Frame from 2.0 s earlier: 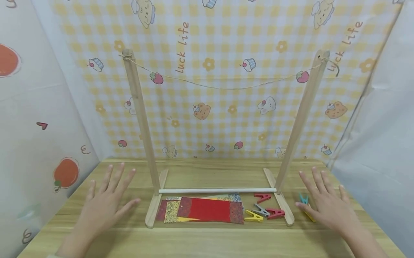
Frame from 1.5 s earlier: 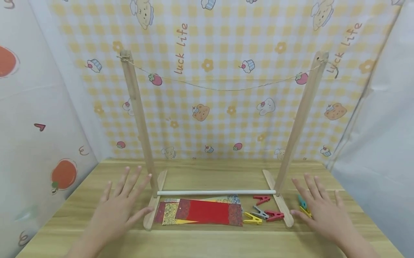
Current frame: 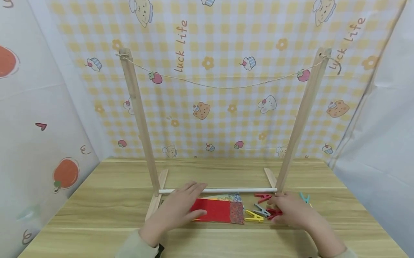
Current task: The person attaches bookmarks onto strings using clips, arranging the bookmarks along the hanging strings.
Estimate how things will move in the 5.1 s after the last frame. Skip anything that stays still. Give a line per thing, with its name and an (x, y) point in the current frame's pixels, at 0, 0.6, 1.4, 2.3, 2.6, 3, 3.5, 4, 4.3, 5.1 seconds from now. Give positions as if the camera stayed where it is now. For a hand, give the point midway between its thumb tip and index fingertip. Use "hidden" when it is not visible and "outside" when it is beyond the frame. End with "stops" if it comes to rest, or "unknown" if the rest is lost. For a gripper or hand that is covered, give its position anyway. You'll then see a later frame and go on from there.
red bookmark with dark patterned ends: (211, 211) (211, 211) (211, 213) (208, 211) (207, 211) (208, 211) (208, 210) (197, 199) (187, 196) (172, 183)
red plastic clip: (274, 214) (274, 214) (273, 216) (274, 214) (274, 213) (274, 210) (273, 205) (269, 201) (265, 197) (243, 183)
left hand: (204, 200) (205, 207) (197, 215) (194, 215) (193, 214) (194, 214) (194, 211) (180, 203) (170, 203) (154, 193)
right hand: (267, 217) (267, 222) (271, 224) (271, 223) (270, 221) (270, 218) (267, 212) (262, 205) (258, 202) (235, 187)

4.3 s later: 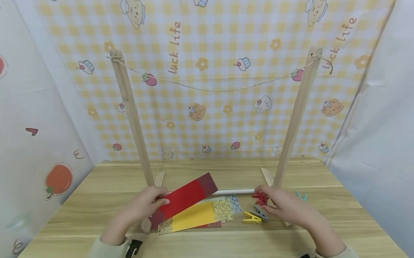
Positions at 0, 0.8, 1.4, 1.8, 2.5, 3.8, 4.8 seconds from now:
red bookmark with dark patterned ends: (183, 199) (168, 186) (151, 170) (143, 160) (137, 143) (137, 121) (141, 120)
red plastic clip: (262, 198) (239, 184) (214, 165) (194, 147) (179, 125) (153, 67) (141, 62)
left hand: (166, 206) (150, 197) (133, 182) (125, 173) (119, 159) (127, 143) (129, 140)
right hand: (255, 203) (232, 188) (207, 168) (188, 150) (172, 124) (146, 60) (132, 51)

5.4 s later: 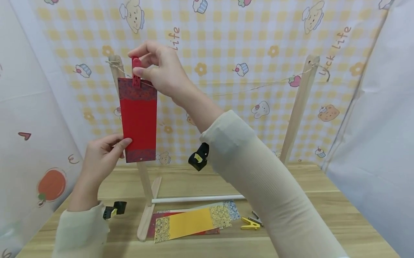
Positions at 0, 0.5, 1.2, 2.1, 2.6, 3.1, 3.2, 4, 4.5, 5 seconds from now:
red bookmark with dark patterned ends: (139, 120) (141, 123) (145, 132) stops
red plastic clip: (136, 72) (138, 77) (139, 85) stops
left hand: (127, 142) (129, 145) (130, 153) (147, 185) (167, 202) (182, 212) (184, 215) (182, 225) (179, 229) (178, 231)
right hand: (127, 61) (131, 66) (138, 67) (184, 122) (218, 164) (243, 193) (245, 196) (244, 228) (247, 237) (254, 238)

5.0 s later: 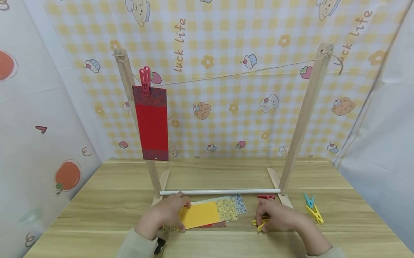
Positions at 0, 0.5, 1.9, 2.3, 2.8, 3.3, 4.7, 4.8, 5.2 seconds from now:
yellow bookmark with patterned ends: (199, 215) (200, 215) (201, 215) (201, 217) (199, 215) (198, 207) (181, 164) (180, 162) (175, 149)
yellow plastic clip: (260, 224) (257, 219) (255, 213) (254, 211) (252, 209) (250, 205) (228, 159) (225, 154) (213, 141)
left hand: (185, 223) (184, 221) (185, 220) (184, 219) (184, 215) (185, 210) (161, 178) (160, 176) (155, 167)
right hand: (260, 233) (257, 225) (249, 212) (249, 212) (247, 210) (245, 208) (223, 158) (221, 153) (208, 140)

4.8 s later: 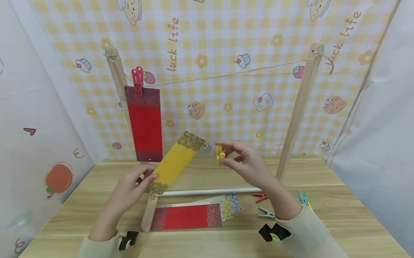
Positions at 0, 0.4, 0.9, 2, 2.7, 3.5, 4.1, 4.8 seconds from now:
yellow bookmark with patterned ends: (175, 163) (170, 150) (166, 140) (163, 130) (165, 129) (166, 128) (170, 127) (166, 127)
yellow plastic clip: (220, 154) (207, 141) (194, 119) (171, 78) (163, 75) (164, 82) (167, 82) (165, 85)
left hand: (155, 177) (150, 168) (150, 159) (152, 150) (154, 150) (156, 149) (160, 149) (152, 153)
right hand: (215, 153) (203, 140) (190, 116) (166, 72) (156, 65) (156, 73) (160, 72) (171, 72)

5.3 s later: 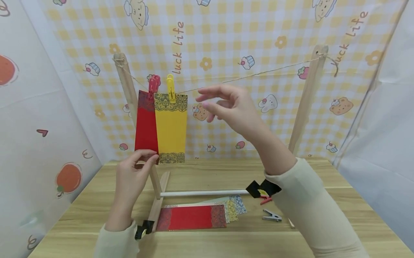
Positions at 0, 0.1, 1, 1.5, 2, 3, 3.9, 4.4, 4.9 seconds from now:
left hand: (154, 156) (154, 158) (169, 179) (187, 197) (190, 208) (190, 221) stops
right hand: (198, 98) (203, 106) (246, 160) (260, 182) (262, 199) (270, 215) (270, 216) (267, 212) (266, 211)

